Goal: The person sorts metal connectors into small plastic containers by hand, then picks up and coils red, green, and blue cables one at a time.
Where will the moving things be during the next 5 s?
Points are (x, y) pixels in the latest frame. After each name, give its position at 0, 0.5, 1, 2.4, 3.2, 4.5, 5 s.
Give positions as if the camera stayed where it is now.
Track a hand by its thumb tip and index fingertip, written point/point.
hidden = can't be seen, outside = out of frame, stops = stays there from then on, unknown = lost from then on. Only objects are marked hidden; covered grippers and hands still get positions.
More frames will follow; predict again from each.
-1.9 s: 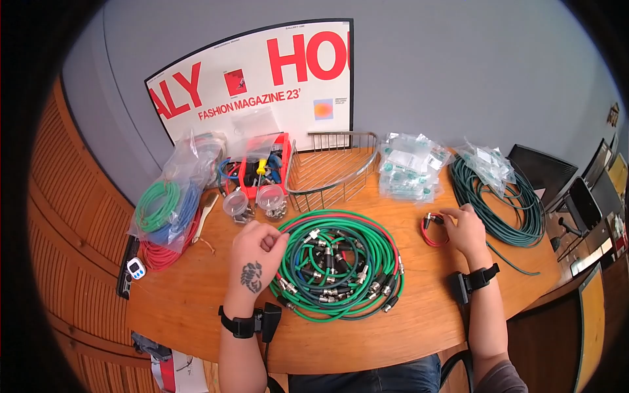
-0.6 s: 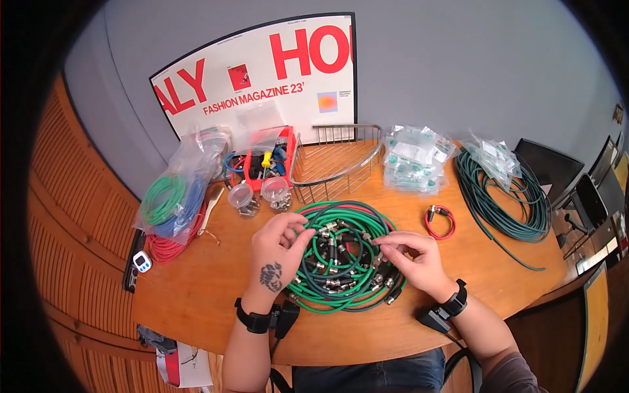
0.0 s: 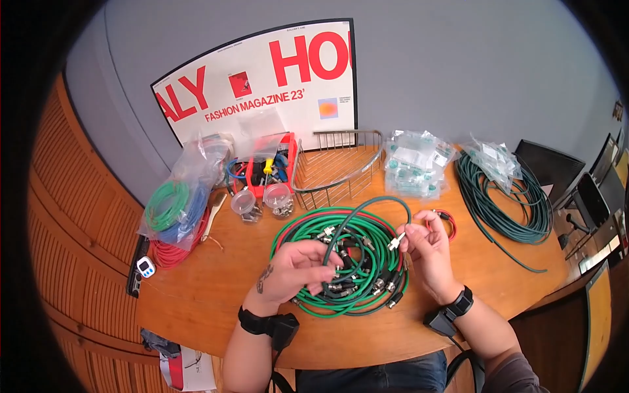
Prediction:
short dark green cable: (367, 231) (367, 237) (343, 264) (359, 257) (375, 252) (374, 256) (373, 261)
left hand: (322, 262)/(331, 250) (338, 257)/(351, 245) (351, 260)/(345, 236) (349, 262)/(349, 263) (347, 256)/(351, 241) (347, 257)/(353, 243) (363, 273)/(362, 255)
right hand: (408, 231)/(410, 217) (390, 246)/(383, 239) (383, 275)/(365, 253) (385, 268)/(384, 256) (388, 257)/(388, 230) (384, 259)/(372, 235) (386, 254)/(369, 239)

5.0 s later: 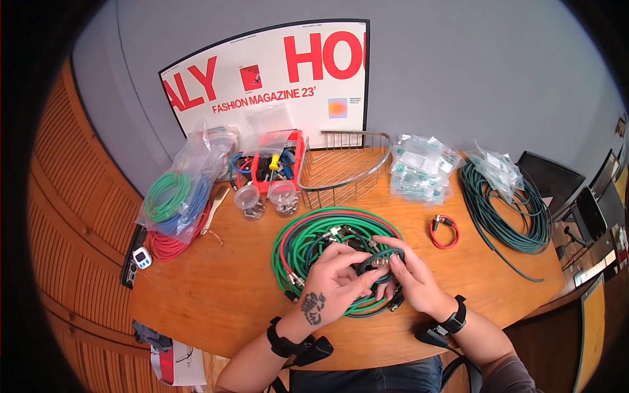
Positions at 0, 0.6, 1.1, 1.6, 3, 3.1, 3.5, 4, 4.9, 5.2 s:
left hand: (370, 275)/(370, 257) (353, 268)/(364, 250) (356, 271)/(365, 256) (364, 274)/(363, 258) (380, 287)/(360, 229) (379, 288)/(360, 232) (380, 289)/(361, 237) (379, 287)/(361, 241) (381, 290)/(364, 237) (374, 287)/(363, 238)
right hand: (393, 256)/(377, 240) (388, 267)/(364, 271) (387, 267)/(370, 278) (384, 267)/(373, 279) (393, 271)/(386, 228) (393, 274)/(386, 228) (390, 282)/(384, 229) (389, 278)/(384, 230) (394, 273)/(386, 229) (395, 272)/(386, 229)

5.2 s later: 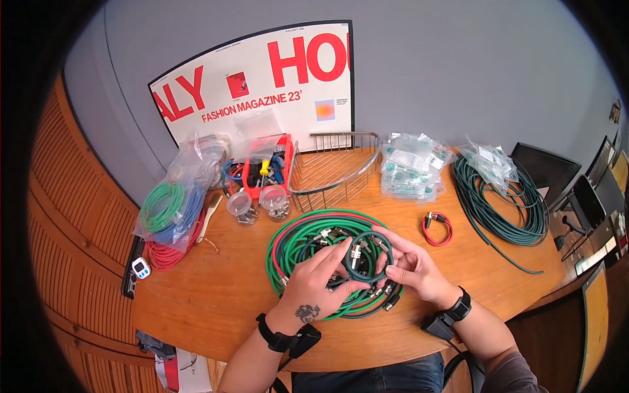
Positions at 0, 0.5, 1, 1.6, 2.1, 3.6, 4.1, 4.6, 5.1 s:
short dark green cable: (370, 256) (368, 255) (371, 256) (369, 255) (371, 259) (444, 235) stops
short dark green cable: hidden hidden hidden hidden hidden (335, 270) (354, 254) (372, 224) (371, 230)
left hand: (365, 288)/(351, 239) (364, 284)/(351, 241) (365, 284)/(350, 236) (364, 283)/(347, 239) (364, 282)/(352, 242) (300, 266)/(300, 260) (308, 250)/(305, 247) (320, 251)/(326, 241) (329, 246)/(313, 219)
right hand: (385, 272)/(374, 230) (383, 271)/(375, 229) (390, 266)/(378, 230) (383, 276)/(376, 228) (387, 269)/(379, 231) (370, 298)/(363, 287) (395, 252)/(398, 245) (411, 235)/(406, 232) (408, 242)/(401, 237)

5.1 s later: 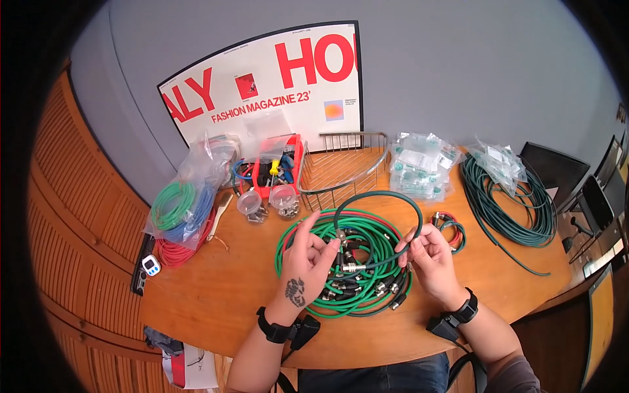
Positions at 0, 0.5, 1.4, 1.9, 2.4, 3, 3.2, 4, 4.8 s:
short dark green cable: (378, 229) (371, 247) (378, 222) (365, 231) (367, 232) (361, 244) (360, 245) (360, 249) (379, 259)
left hand: (336, 245)/(322, 218) (360, 267)/(362, 254) (339, 249)/(337, 231) (332, 241)/(327, 222) (341, 248)/(341, 233) (340, 251)/(338, 229) (340, 250)/(338, 231) (338, 250)/(339, 238) (360, 270)/(368, 256)
right hand: (415, 242)/(407, 237) (391, 262)/(385, 260) (406, 242)/(393, 238) (406, 240)/(395, 236) (388, 265)/(378, 253) (385, 270)/(375, 265) (387, 270)/(379, 260) (389, 265)/(382, 262) (394, 254)/(400, 227)

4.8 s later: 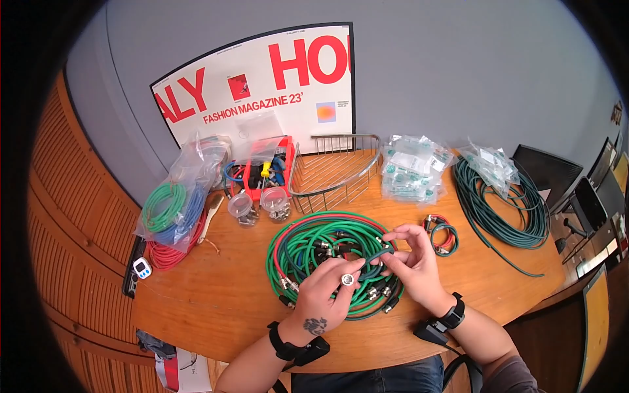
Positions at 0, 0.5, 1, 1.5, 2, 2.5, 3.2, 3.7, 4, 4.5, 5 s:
short dark green cable: (371, 262) (372, 263) (380, 279) (381, 277) (371, 268) (375, 265) (434, 240) stops
short bright green cable: hidden hidden hidden hidden hidden hidden (336, 255) (342, 255) (344, 240) (346, 230) (375, 239)
left hand: (352, 273)/(360, 260) (337, 258)/(330, 240) (360, 280)/(373, 272) (369, 289)/(369, 275) (361, 275)/(362, 259) (357, 272)/(360, 256) (277, 233)/(281, 226) (311, 249)/(311, 235) (305, 240)/(302, 225) (305, 236)/(303, 235) (353, 270)/(353, 254)
right hand: (386, 257)/(393, 230) (380, 266)/(366, 245) (393, 263)/(378, 256) (390, 260)/(387, 270) (384, 262)/(375, 264) (383, 265)/(378, 260) (441, 220)/(440, 219) (438, 214)/(437, 210) (391, 254)/(387, 242) (397, 246)/(387, 249) (386, 268)/(375, 263)

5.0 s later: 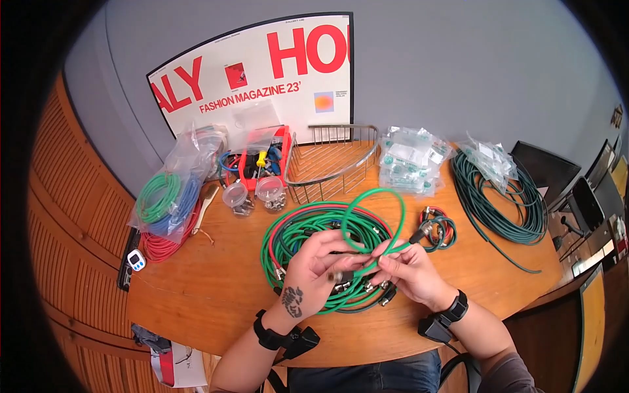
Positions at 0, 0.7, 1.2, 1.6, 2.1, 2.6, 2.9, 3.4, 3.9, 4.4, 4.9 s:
short bright green cable: (374, 229) (364, 223) (365, 240) (363, 235) (353, 232) (366, 249) (369, 247) (376, 254) (384, 261) (376, 268) (355, 269)
left hand: (350, 261)/(350, 244) (324, 240)/(328, 237) (329, 245)/(333, 235) (331, 245)/(334, 233) (327, 243)/(329, 239) (342, 259)/(343, 256) (344, 259)/(345, 250) (337, 248)/(335, 231) (352, 269)/(364, 257) (359, 280)/(361, 263) (345, 261)/(342, 242)
right hand: (384, 259)/(372, 253) (392, 247)/(374, 244) (382, 256)/(372, 242) (381, 256)/(372, 243) (387, 246)/(377, 224) (388, 251)/(379, 233) (397, 245)/(410, 207) (391, 253)/(367, 235) (393, 248)/(378, 237) (394, 246)/(362, 247) (381, 257)/(362, 242)

